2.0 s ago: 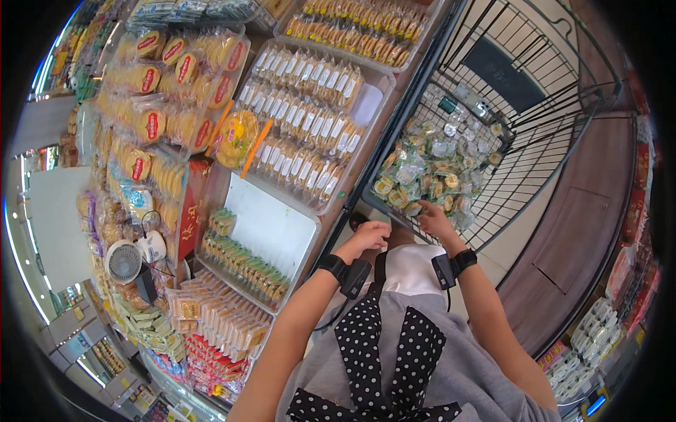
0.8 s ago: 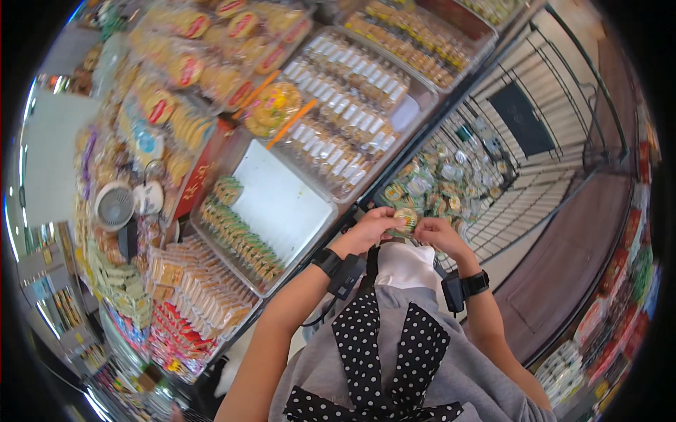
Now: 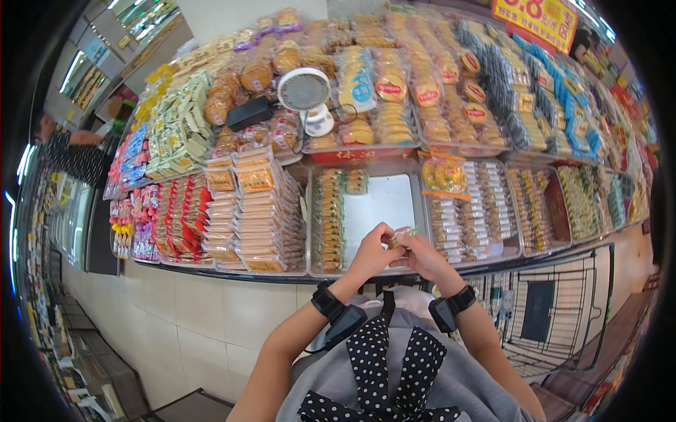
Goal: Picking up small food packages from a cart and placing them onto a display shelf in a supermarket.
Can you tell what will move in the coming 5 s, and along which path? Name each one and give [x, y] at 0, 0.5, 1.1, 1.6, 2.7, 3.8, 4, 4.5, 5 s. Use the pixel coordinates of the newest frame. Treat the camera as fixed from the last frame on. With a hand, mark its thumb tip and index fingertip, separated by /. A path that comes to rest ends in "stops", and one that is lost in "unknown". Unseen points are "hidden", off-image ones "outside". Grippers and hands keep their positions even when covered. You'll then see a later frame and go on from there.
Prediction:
small green-edged pastry packet: [399, 238] [386, 214] [365, 199] [361, 190] stops
small green-edged pastry packet: hidden hidden hidden hidden hidden hidden hidden [457, 330] [476, 312]
left hand: [404, 250]/[394, 240] [389, 227]/[386, 213] [360, 209]/[361, 188] [360, 200]/[365, 182] [414, 247]/[423, 238] [420, 313]/[425, 310] [417, 313]/[423, 307] [434, 312]/[428, 312] [461, 301]/[459, 304]
right hand: [402, 234]/[393, 238] [390, 220]/[386, 219] [379, 209]/[379, 205] [368, 208]/[372, 202] [450, 246]/[451, 241] [428, 345]/[436, 343] [431, 335]/[444, 333] [446, 331]/[454, 328] [467, 330]/[472, 320]

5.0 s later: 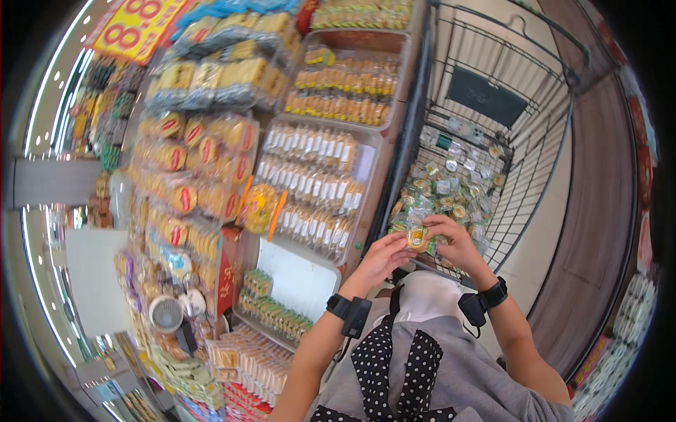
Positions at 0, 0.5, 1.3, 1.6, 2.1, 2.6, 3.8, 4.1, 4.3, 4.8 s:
small green-edged pastry packet: [416, 237] [332, 282] [278, 307] [278, 293] [276, 281] [273, 279] [270, 289] stops
left hand: [401, 239]/[409, 236] [324, 294]/[322, 288] [282, 317]/[280, 309] [278, 302]/[273, 297] [275, 292]/[262, 281] [275, 287]/[258, 274] [378, 286]/[376, 276] [403, 276]/[404, 267] [422, 273]/[421, 265] [433, 266]/[433, 265]
right hand: [441, 245]/[429, 238] [346, 266]/[333, 256] [279, 291]/[277, 289] [285, 277]/[283, 275] [287, 268]/[285, 266] [283, 273]/[273, 264] [465, 252]/[463, 241] [477, 251]/[477, 238] [477, 256]/[476, 243] [462, 264]/[462, 257]

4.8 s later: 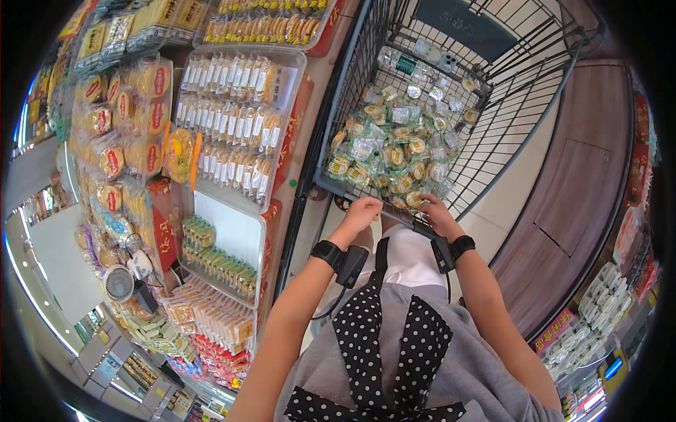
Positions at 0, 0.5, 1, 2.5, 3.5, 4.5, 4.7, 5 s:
small green-edged pastry packet: [416, 198] [418, 203] [274, 259] [214, 237] [211, 246] stops
left hand: [381, 208]/[382, 205] [356, 212]/[360, 209] [271, 258]/[276, 248] [219, 242]/[214, 241] [233, 244]/[229, 240] [268, 258]/[270, 256] [273, 250]/[270, 246] [279, 241]/[274, 243]
right hand: [417, 205]/[419, 196] [421, 203]/[426, 201] [289, 255]/[283, 248] [229, 222]/[229, 219] [247, 204]/[247, 200] [271, 213]/[274, 211] [308, 205]/[310, 205] [351, 186]/[350, 186]

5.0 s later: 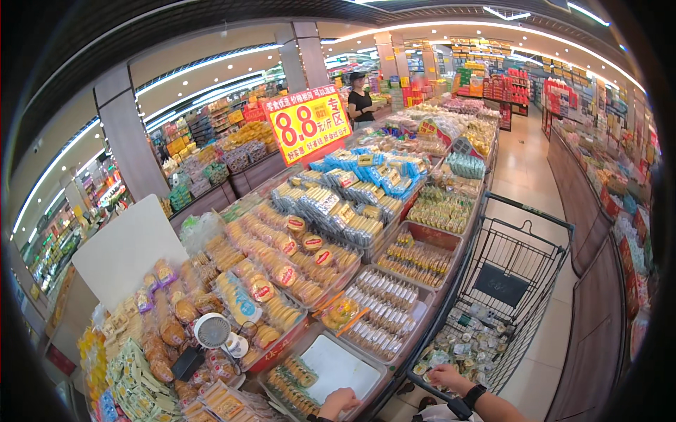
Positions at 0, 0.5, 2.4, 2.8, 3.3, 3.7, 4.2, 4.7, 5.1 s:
small green-edged pastry packet: hidden hidden [466, 380] [439, 385] [396, 391] [348, 392] [315, 391] [328, 386] [326, 377]
left hand: [362, 403]/[352, 406] [359, 392]/[357, 388] [434, 394]/[429, 398] [445, 377]/[441, 381] [394, 392]/[394, 385] [359, 401]/[343, 381] [325, 399]/[306, 383] [317, 387]/[322, 381] [306, 377]/[331, 375]
right hand: [431, 373]/[429, 375] [456, 376]/[455, 375] [469, 382]/[472, 377] [438, 386]/[431, 380] [398, 393]/[390, 386] [362, 387]/[359, 391] [328, 380]/[333, 386] [339, 377]/[330, 375] [336, 371]/[336, 372]

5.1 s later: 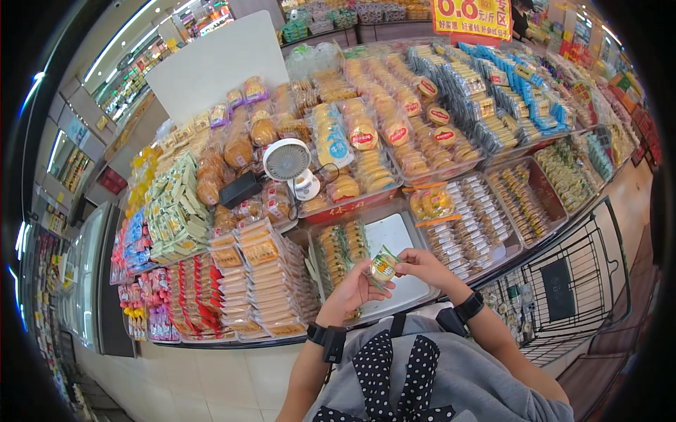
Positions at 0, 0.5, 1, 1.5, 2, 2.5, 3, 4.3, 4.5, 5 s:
small green-edged pastry packet: [383, 267] [379, 280] [373, 266] [366, 256] [365, 258] [364, 255] [362, 261] stops
left hand: [365, 257]/[389, 268] [382, 292]/[378, 286] [368, 272]/[367, 264] [363, 264]/[362, 257] [363, 264]/[362, 253] [361, 265]/[363, 254] [361, 262]/[360, 249] [433, 323]/[435, 317] [447, 330]/[448, 327] [442, 339]/[442, 335]
right hand: [397, 268]/[396, 267] [395, 283]/[394, 278] [386, 273]/[385, 269] [378, 264]/[377, 255] [376, 268]/[375, 250] [376, 263]/[376, 246] [377, 261]/[375, 241] [439, 313]/[436, 307] [455, 328]/[453, 321] [487, 348]/[485, 344]

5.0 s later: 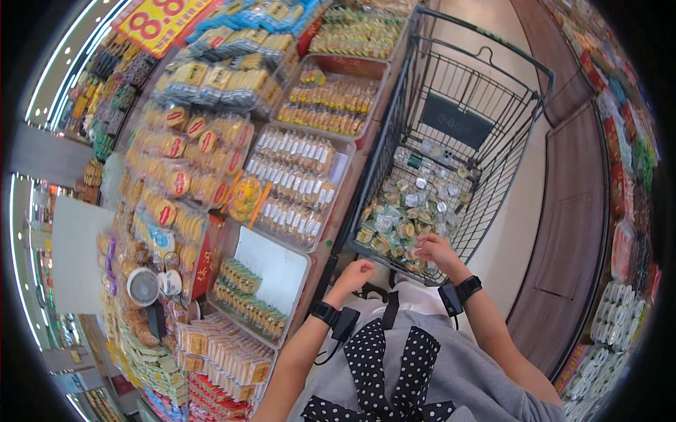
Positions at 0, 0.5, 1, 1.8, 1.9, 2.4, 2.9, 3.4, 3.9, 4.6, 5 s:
small green-edged pastry packet: hidden hidden [412, 268] [420, 262] [422, 262] [391, 242] [306, 280] [284, 301] [268, 279] [269, 272] [268, 270]
left hand: [373, 272]/[372, 268] [392, 271]/[391, 266] [406, 266]/[404, 259] [415, 271]/[415, 270] [415, 272]/[416, 271] [375, 268]/[377, 256] [302, 291]/[301, 285] [284, 313]/[281, 312] [260, 289]/[257, 288] [262, 282]/[254, 278] [264, 280]/[258, 272]
right hand: [422, 243]/[418, 239] [422, 260]/[425, 251] [422, 262]/[422, 257] [430, 255]/[426, 259] [430, 251]/[424, 258] [403, 231]/[389, 237] [310, 270]/[307, 271] [285, 290]/[284, 286] [277, 269]/[275, 265] stops

